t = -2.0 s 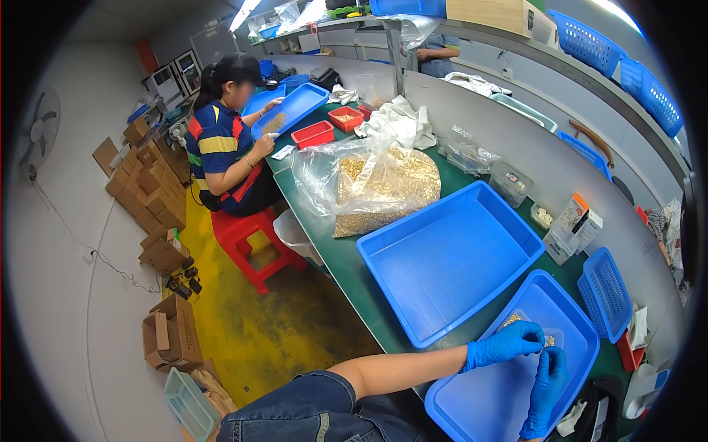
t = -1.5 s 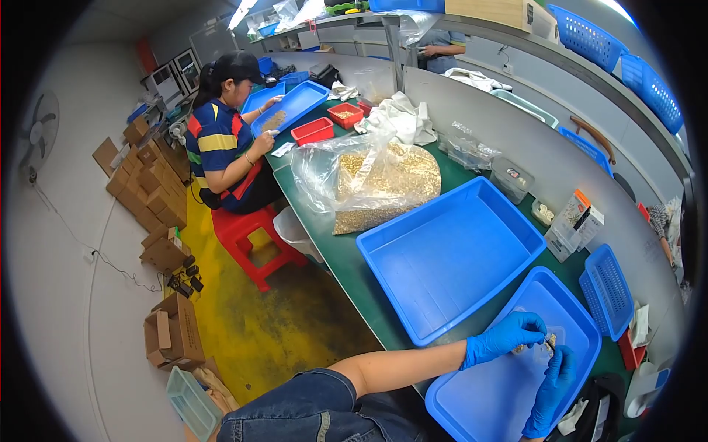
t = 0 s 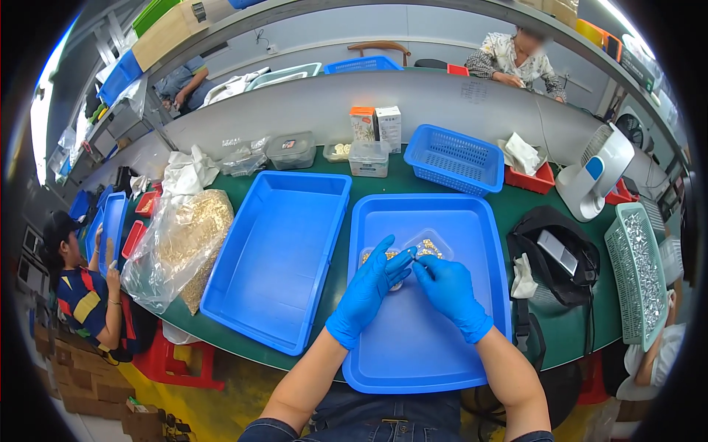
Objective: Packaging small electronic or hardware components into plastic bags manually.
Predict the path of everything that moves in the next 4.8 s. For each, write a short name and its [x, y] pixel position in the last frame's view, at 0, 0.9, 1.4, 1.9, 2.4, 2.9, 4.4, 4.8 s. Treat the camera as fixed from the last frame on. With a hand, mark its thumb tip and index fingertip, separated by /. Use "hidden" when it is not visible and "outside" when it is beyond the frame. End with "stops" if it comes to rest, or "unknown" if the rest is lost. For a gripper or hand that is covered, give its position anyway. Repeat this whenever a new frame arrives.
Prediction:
thin dark metal pin tool: [420, 263] [432, 259] [415, 275] [411, 275] [421, 271] [421, 273] [410, 269] [413, 268]
left hand: [383, 254]/[395, 237] [379, 268]/[376, 255] [382, 276]/[379, 269] [380, 275]/[373, 266] [385, 270]/[385, 269] [384, 264]/[383, 265] [393, 269]/[396, 251] [395, 268]/[397, 248]
right hand: [416, 268]/[418, 263] [430, 261]/[432, 259] [414, 278]/[416, 276] [411, 279]/[413, 276] [420, 276]/[423, 275] [419, 276]/[423, 276] [411, 276]/[410, 267] [413, 275]/[412, 267]

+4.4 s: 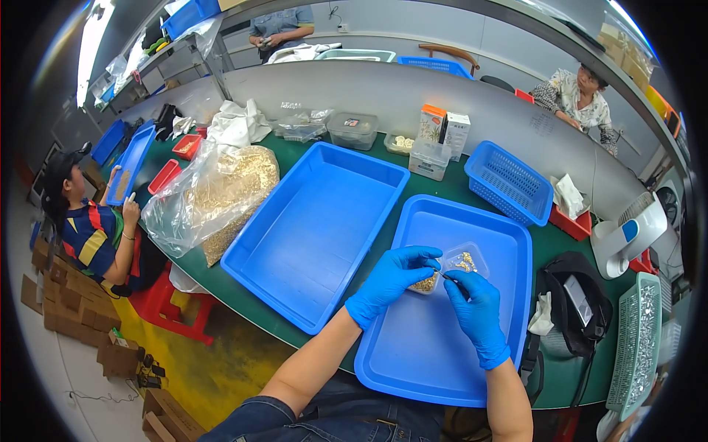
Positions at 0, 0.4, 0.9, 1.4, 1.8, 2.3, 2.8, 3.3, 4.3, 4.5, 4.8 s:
thin dark metal pin tool: [448, 276] [451, 276] [458, 275] [463, 270] [458, 270] [461, 266] [463, 262] [468, 270] [463, 272] [459, 275] [443, 279]
left hand: [433, 272]/[439, 255] [435, 272]/[440, 252] [442, 271]/[448, 249] [446, 271]/[452, 251] [446, 271]/[452, 251] [448, 272]/[454, 251] [428, 252]/[445, 238] [430, 254]/[443, 241] [423, 265]/[423, 251] [412, 273]/[410, 264] [411, 267]/[410, 263]
right hand: [448, 283]/[448, 274] [450, 283]/[450, 275] [460, 280]/[461, 274] [460, 274]/[461, 272] [459, 274]/[461, 272] [463, 279]/[463, 275] [454, 276]/[453, 269] [458, 272]/[460, 272] [460, 277]/[463, 275] [455, 279]/[458, 277] [440, 284]/[444, 281]

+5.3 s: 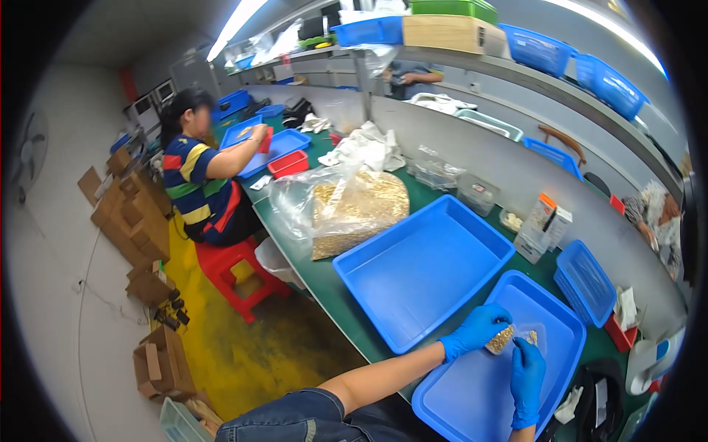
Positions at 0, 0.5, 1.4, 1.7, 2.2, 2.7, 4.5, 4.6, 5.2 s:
thin dark metal pin tool: [517, 343] [516, 337] [518, 343] [519, 343] [518, 343] [520, 344] [529, 339] stops
left hand: [504, 326]/[506, 321] [510, 331]/[513, 328] [511, 331]/[514, 331] [511, 332]/[515, 332] [510, 332]/[513, 332] [512, 334]/[516, 335] [519, 334]/[516, 339] [519, 334]/[515, 340] [518, 327]/[527, 321]
right hand: [515, 349]/[515, 341] [514, 349]/[517, 335] [517, 350]/[519, 339] [518, 350]/[520, 340] [519, 350]/[520, 340] [522, 348]/[520, 346] [531, 347]/[531, 342] stops

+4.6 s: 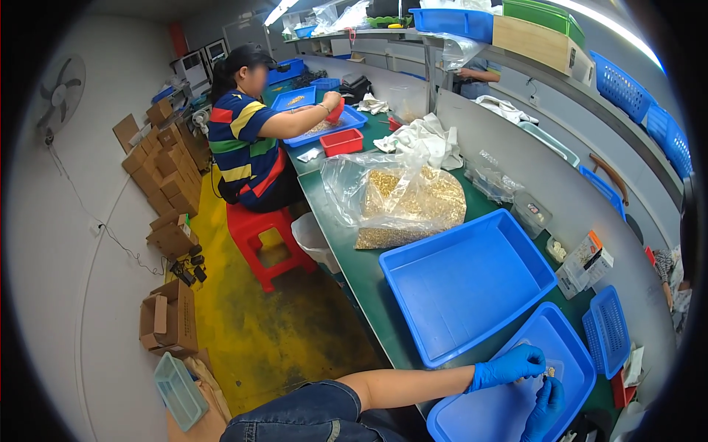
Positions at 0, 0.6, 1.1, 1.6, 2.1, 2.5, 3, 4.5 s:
thin dark metal pin tool: [548, 375] [551, 377] [530, 372] [541, 378] [539, 382] [535, 377] [545, 381] [537, 378]
left hand: [541, 370]/[535, 374] [543, 362]/[552, 358] [541, 351]/[550, 345] [540, 353]/[546, 348] [543, 365]/[542, 352] [541, 361]/[541, 349] [535, 371]/[543, 358] [537, 365]/[537, 366]

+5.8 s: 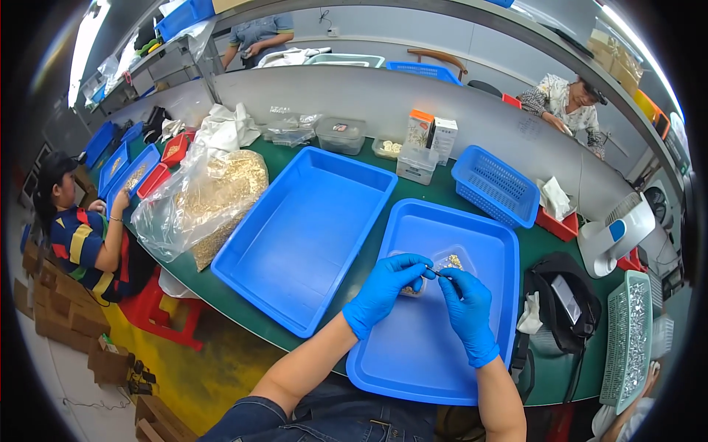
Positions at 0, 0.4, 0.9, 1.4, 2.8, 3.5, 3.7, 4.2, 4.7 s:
left hand: [422, 266]/[431, 267] [421, 267]/[429, 266] [421, 268]/[427, 265] [420, 272]/[426, 268] [403, 249]/[425, 239] [415, 256]/[428, 247] [415, 261]/[426, 249] [420, 265]/[429, 254] [385, 272]/[386, 265]
right hand: [442, 281]/[444, 272] [441, 279]/[443, 273] [441, 279]/[442, 274] [439, 280]/[442, 275] [439, 277]/[437, 269] [437, 280]/[435, 275] [448, 276]/[448, 270] [447, 280]/[449, 277] [430, 281]/[431, 280]

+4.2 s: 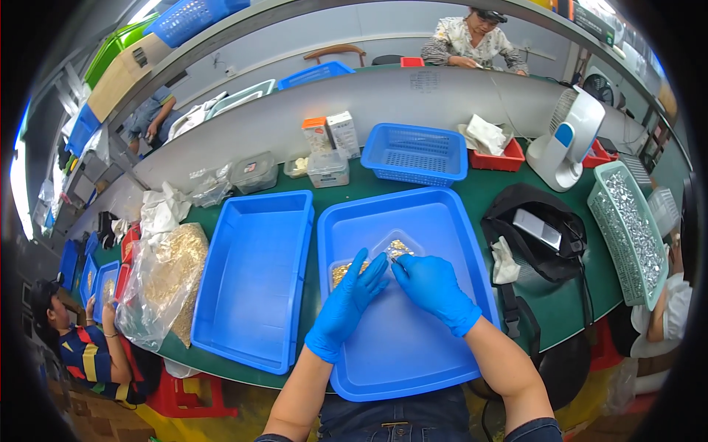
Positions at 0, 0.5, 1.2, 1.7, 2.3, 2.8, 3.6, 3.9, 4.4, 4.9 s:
thin dark metal pin tool: [396, 261] hidden hidden [372, 272] [387, 265] [392, 255] [396, 253] [398, 254] [397, 252] [390, 257]
left hand: [352, 268]/[367, 250] [340, 283]/[338, 276] [322, 274]/[323, 269] [350, 271]/[355, 262] [366, 262]/[372, 259] [367, 259]/[372, 259] [377, 261]/[382, 264] [379, 263]/[384, 262] [379, 261]/[383, 264] [368, 263]/[373, 265]
right hand: [396, 268]/[399, 263] [381, 275]/[382, 273] [355, 283]/[354, 278] [376, 278]/[374, 269] [391, 270]/[385, 261] [395, 261]/[393, 251] [399, 253]/[398, 256] [399, 256]/[399, 261] [400, 255]/[401, 257] [396, 259]/[396, 261]

